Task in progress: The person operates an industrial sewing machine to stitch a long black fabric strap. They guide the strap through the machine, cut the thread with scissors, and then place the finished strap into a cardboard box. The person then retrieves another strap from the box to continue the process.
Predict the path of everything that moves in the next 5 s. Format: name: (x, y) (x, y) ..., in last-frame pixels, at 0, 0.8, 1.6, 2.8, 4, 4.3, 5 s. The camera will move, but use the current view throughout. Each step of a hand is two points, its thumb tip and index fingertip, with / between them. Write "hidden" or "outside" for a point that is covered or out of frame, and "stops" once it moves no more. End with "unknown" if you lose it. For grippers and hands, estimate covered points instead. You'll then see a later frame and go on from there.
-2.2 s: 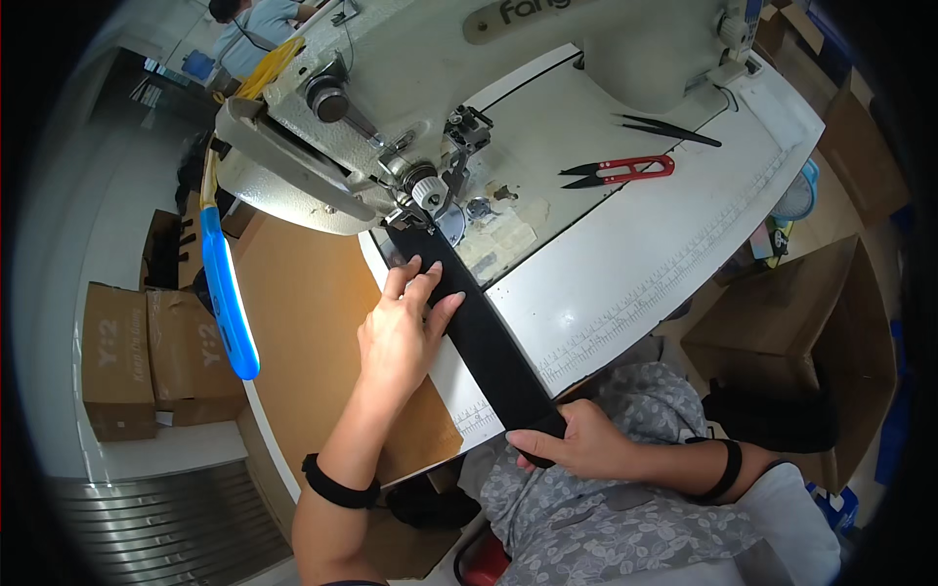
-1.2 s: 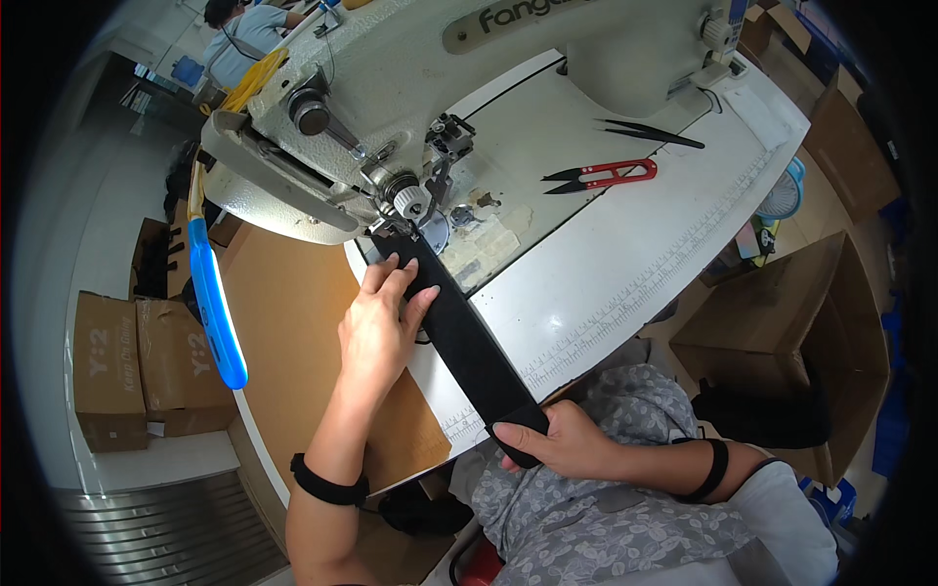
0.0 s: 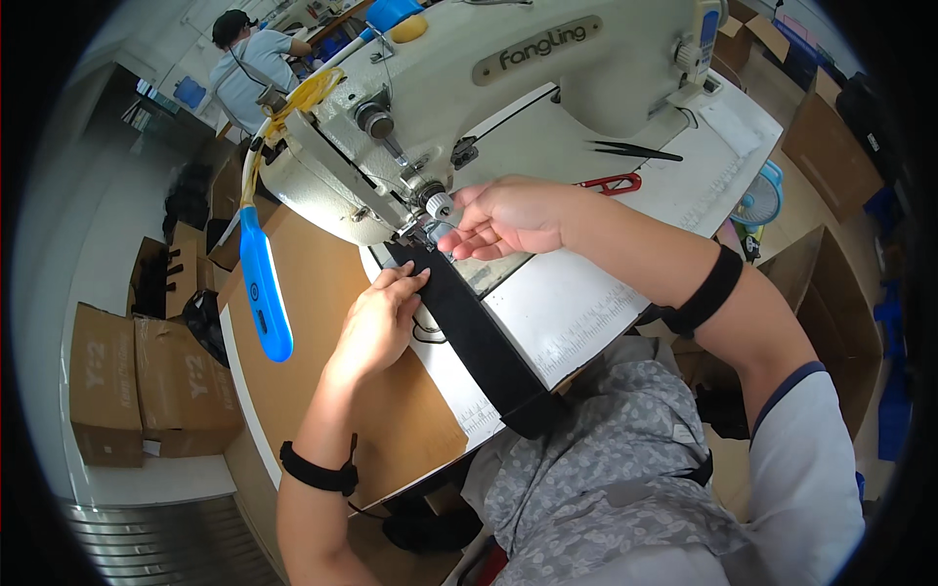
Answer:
long black fabric strap: (469, 331) (508, 251) (442, 259) (444, 256) (439, 254) (436, 250) (432, 241)
left hand: (411, 302)/(426, 276) (402, 261)/(390, 225) (345, 347)/(314, 362) (421, 302)/(438, 274) (409, 297)/(427, 268) (405, 292)/(423, 264) (403, 278)/(419, 255)
right hand: (459, 226)/(448, 222) (568, 236)/(539, 229) (544, 166)/(536, 158) (501, 268)/(467, 253) (484, 284)/(463, 256) (482, 272)/(457, 248) (473, 257)/(450, 238)

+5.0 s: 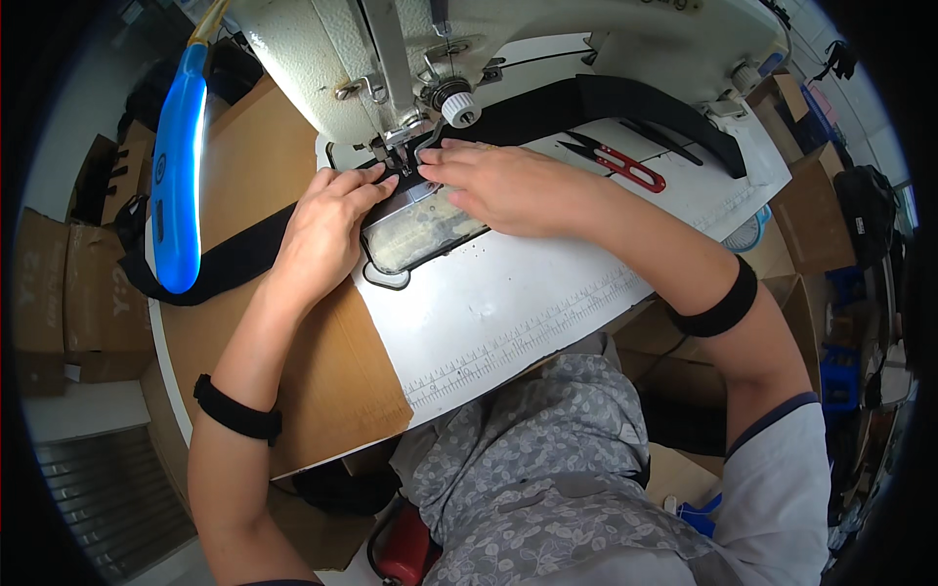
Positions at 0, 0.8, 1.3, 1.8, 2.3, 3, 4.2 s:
long black fabric strap: (409, 167) (405, 161) (406, 159) (410, 151) (428, 144) (386, 229) (560, 286)
left hand: (363, 203)/(389, 181) (361, 199)/(386, 177) (359, 197)/(384, 175) (360, 198)/(389, 171) (303, 212)/(286, 190) (398, 362)/(376, 328) (508, 443)/(516, 414)
right hand: (453, 196)/(429, 170) (448, 185)/(426, 164) (447, 183)/(426, 163) (454, 179)/(432, 157) (713, 160)/(716, 132) (497, 113)/(517, 90) (552, 230)/(514, 224)

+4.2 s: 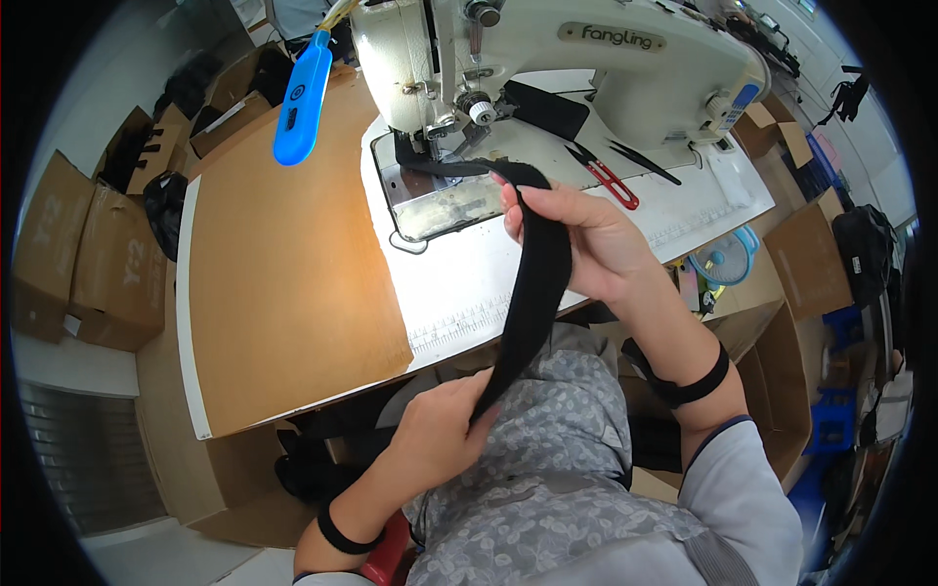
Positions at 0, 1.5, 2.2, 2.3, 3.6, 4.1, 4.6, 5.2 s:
long black fabric strap: (542, 249) (451, 277) (457, 272) (457, 272) (452, 269) (451, 265) (450, 260) (449, 254)
left hand: (493, 407)/(502, 378) (418, 388)/(409, 392) (476, 298)/(458, 243) (475, 298)/(457, 242) (466, 296)/(444, 226) (461, 291)/(441, 219) (457, 280)/(439, 218) (452, 265)/(437, 221)
right hand: (533, 190)/(508, 190) (464, 392)/(452, 397) (461, 396)/(456, 408) (461, 396)/(456, 408) (456, 402)/(451, 403) (457, 400)/(453, 405) (455, 398)/(451, 407) (454, 393)/(452, 401)

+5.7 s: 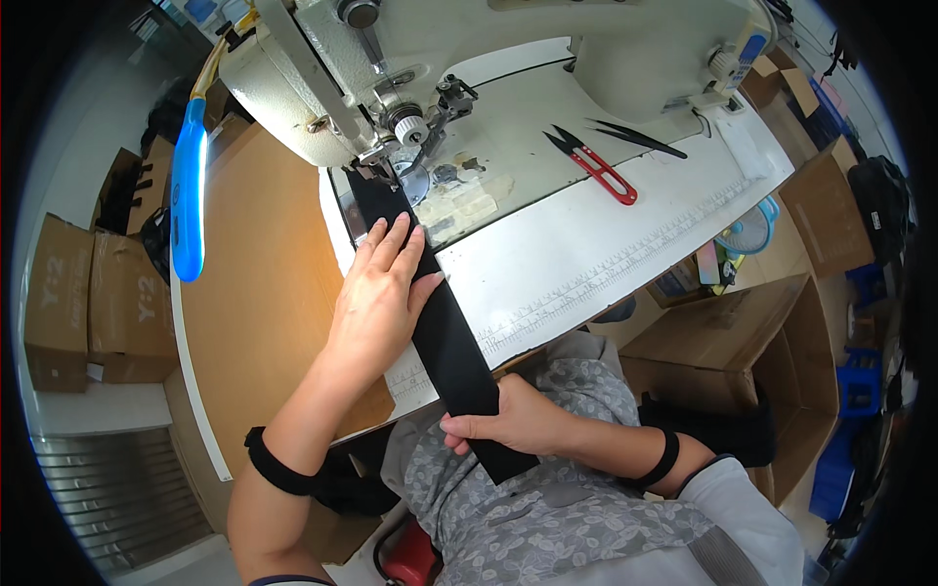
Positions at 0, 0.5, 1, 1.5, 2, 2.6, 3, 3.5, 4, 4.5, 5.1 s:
long black fabric strap: (438, 315) (435, 312) (436, 311) (436, 310) (436, 309) (439, 296) (440, 297) (434, 285) (408, 257) (400, 235) (398, 234)
left hand: (430, 277)/(413, 233) (428, 266)/(413, 220) (429, 263)/(412, 219) (430, 264)/(412, 219) (431, 264)/(414, 220) (462, 309)/(424, 241) (468, 324)/(423, 241) (460, 316)/(421, 235) (454, 353)/(438, 287) (438, 329)/(415, 262) (408, 343)/(410, 293)
right hand: (448, 426)/(446, 427) (443, 416)/(444, 419) (442, 415)/(443, 413) (444, 415)/(444, 411) (446, 414)/(446, 413) (454, 414)/(452, 416) (456, 411)/(454, 409) (454, 405)/(455, 416) (476, 383)/(477, 333) (444, 341)/(457, 288) (478, 304)/(472, 266)

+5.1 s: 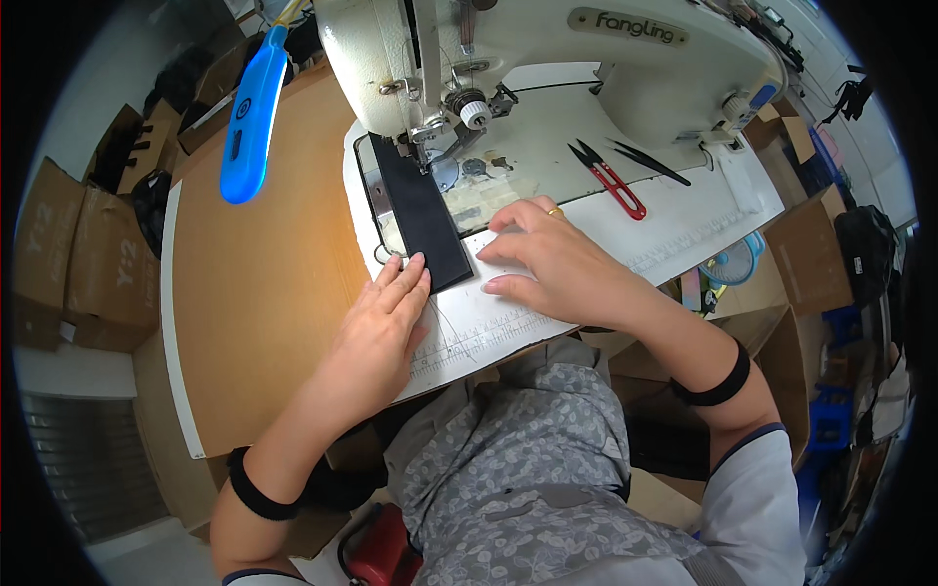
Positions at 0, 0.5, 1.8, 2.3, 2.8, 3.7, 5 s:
left hand: (417, 327)/(426, 277) (410, 335)/(426, 292) (401, 348)/(423, 300) (399, 350)/(431, 293) (413, 337)/(437, 291) (417, 333)/(454, 283) (439, 333)/(439, 276)
right hand: (494, 293)/(491, 258) (454, 284)/(455, 271) (459, 282)/(463, 269) (468, 274)/(466, 262) (475, 263)/(470, 254) (508, 276)/(491, 256) (480, 328)/(472, 270)

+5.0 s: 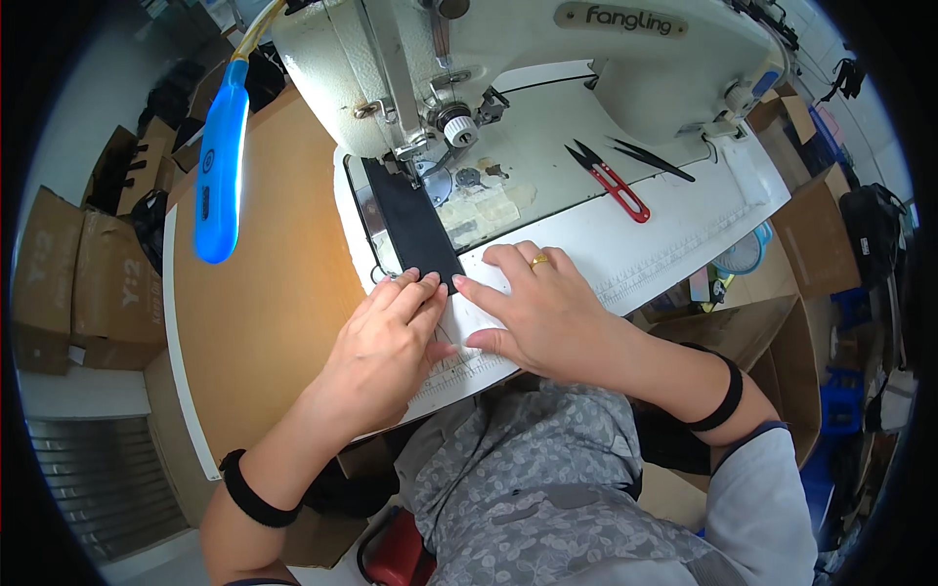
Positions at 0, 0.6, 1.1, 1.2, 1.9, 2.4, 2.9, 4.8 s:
long black fabric strap: (415, 227) (406, 208) (397, 189) (395, 188) (391, 180) stops
left hand: (441, 351)/(437, 294) (424, 307)/(418, 247) (421, 287)/(408, 220) (421, 284)/(408, 216) (419, 266)/(403, 203) (412, 253)/(401, 199) (399, 235)/(401, 196) (391, 231)/(403, 192)
right hand: (482, 344)/(471, 286) (455, 288)/(450, 239) (441, 258)/(439, 215) (437, 253)/(437, 213) (437, 254)/(434, 205) (437, 248)/(435, 202) (433, 243)/(435, 198) (435, 239)/(436, 198)

